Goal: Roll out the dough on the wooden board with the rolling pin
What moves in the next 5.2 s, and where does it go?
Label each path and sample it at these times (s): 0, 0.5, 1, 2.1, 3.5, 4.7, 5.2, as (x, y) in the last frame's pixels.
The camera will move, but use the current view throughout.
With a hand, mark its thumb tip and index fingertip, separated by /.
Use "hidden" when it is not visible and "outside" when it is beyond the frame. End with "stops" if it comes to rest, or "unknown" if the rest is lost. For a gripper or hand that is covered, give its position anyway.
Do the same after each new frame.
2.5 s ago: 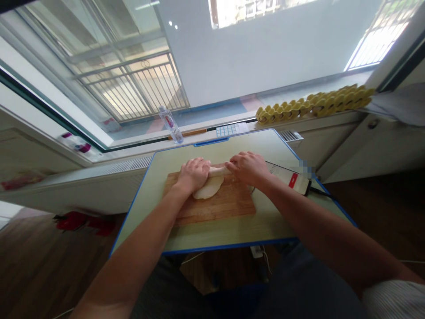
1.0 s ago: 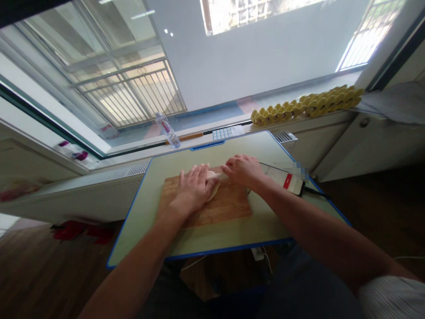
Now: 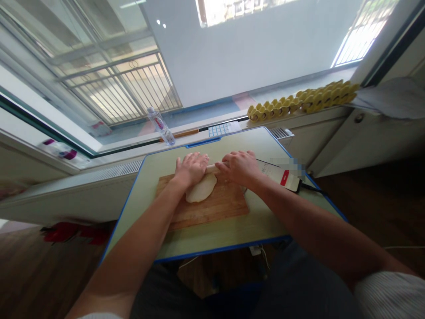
wooden rolling pin: (212, 167) (217, 179) (215, 168) (215, 162) (217, 163) (215, 161) (200, 176)
flat piece of dough: (201, 187) (201, 187) (201, 187) (201, 187) (192, 186) (189, 173) (198, 191)
right hand: (218, 162)/(224, 166) (219, 163)/(224, 165) (219, 161)/(226, 166) (219, 166)/(225, 163) (220, 168)/(226, 167) (220, 167)/(223, 166) (213, 181)/(213, 177)

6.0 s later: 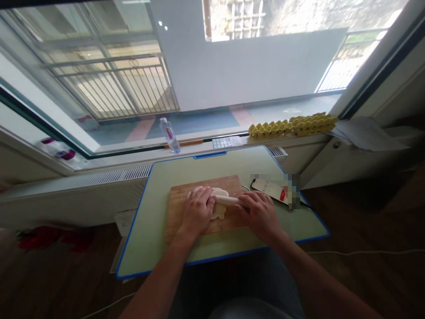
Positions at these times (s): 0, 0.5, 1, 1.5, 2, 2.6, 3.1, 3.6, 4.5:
wooden rolling pin: (228, 200) (230, 195) (229, 201) (227, 188) (229, 199) (220, 187) (228, 195) (221, 190) (223, 192)
left hand: (214, 196)/(214, 190) (216, 187)/(217, 182) (215, 203)/(212, 190) (218, 181)/(216, 175) (223, 211)/(216, 194) (218, 189)/(211, 179) (227, 213)/(214, 192) (223, 199)/(210, 183) (225, 211)/(215, 192)
right hand: (237, 205)/(237, 200) (237, 198)/(239, 189) (238, 211)/(238, 194) (231, 187)/(236, 176) (236, 204)/(239, 188) (222, 182)/(224, 175) (231, 200)/(230, 186) (219, 186)/(220, 176) (225, 196)/(224, 182)

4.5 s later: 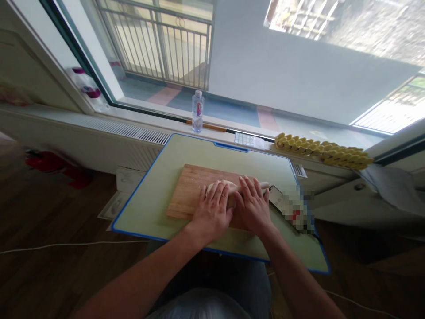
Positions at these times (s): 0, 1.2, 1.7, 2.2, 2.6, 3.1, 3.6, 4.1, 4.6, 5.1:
wooden rolling pin: (236, 189) (236, 188) (231, 180) (229, 179) (234, 188) (229, 180) (233, 186) (233, 187) (228, 178) (233, 186)
left hand: (232, 208)/(229, 186) (231, 216)/(225, 189) (228, 195)/(219, 175) (224, 193)/(218, 172) (231, 218)/(224, 190) (225, 192)/(218, 175) (228, 212)/(222, 188) (227, 211)/(222, 188) (224, 189)/(214, 170) (227, 209)/(221, 184)
right hand: (237, 193)/(239, 179) (234, 193)/(235, 179) (228, 177)/(229, 168) (227, 174)/(227, 168) (233, 194)/(235, 179) (227, 177)/(229, 167) (231, 191)/(233, 178) (234, 192)/(234, 177) (227, 174)/(227, 166) (234, 192)/(233, 180)

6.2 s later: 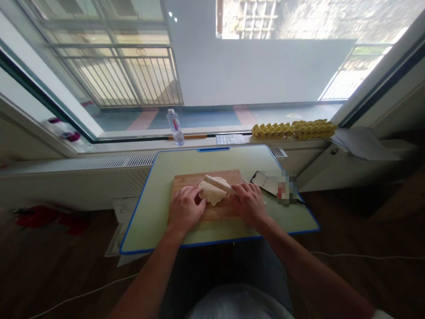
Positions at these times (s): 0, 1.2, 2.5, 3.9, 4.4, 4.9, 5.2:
wooden rolling pin: (231, 190) (221, 185) (217, 189) (220, 185) (222, 191) (221, 185) (222, 189)
left hand: (202, 199)/(203, 191) (195, 178)/(197, 174) (202, 183)/(204, 173) (207, 167)/(208, 163) (209, 178)/(209, 172) (208, 170)/(208, 169) (209, 173)/(209, 173)
right hand: (232, 194)/(230, 188) (226, 189)/(222, 182) (223, 193)/(221, 184) (223, 181)/(224, 181) (224, 191)/(226, 186) (223, 182)/(225, 179) (223, 186)/(223, 181)

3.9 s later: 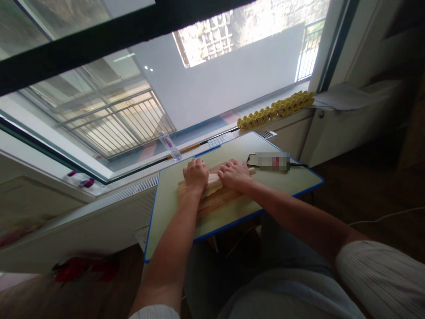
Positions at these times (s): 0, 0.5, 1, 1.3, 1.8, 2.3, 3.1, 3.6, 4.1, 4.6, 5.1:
left hand: (202, 164)/(203, 162) (207, 174)/(207, 169) (205, 167)/(206, 168) (207, 170)/(207, 171) (207, 175)/(206, 173) (207, 167)/(207, 165) (207, 174)/(206, 171) (205, 168)/(205, 166) (209, 177)/(208, 174) (203, 167)/(205, 167) (209, 176)/(208, 173)
right hand: (220, 171)/(222, 172) (221, 178)/(224, 175) (220, 172)/(222, 170) (219, 175)/(221, 172) (222, 181)/(219, 174) (217, 168)/(217, 165) (219, 174)/(220, 166) (216, 166)/(217, 163) (223, 177)/(222, 169) (216, 166)/(216, 164) (222, 178)/(220, 169)

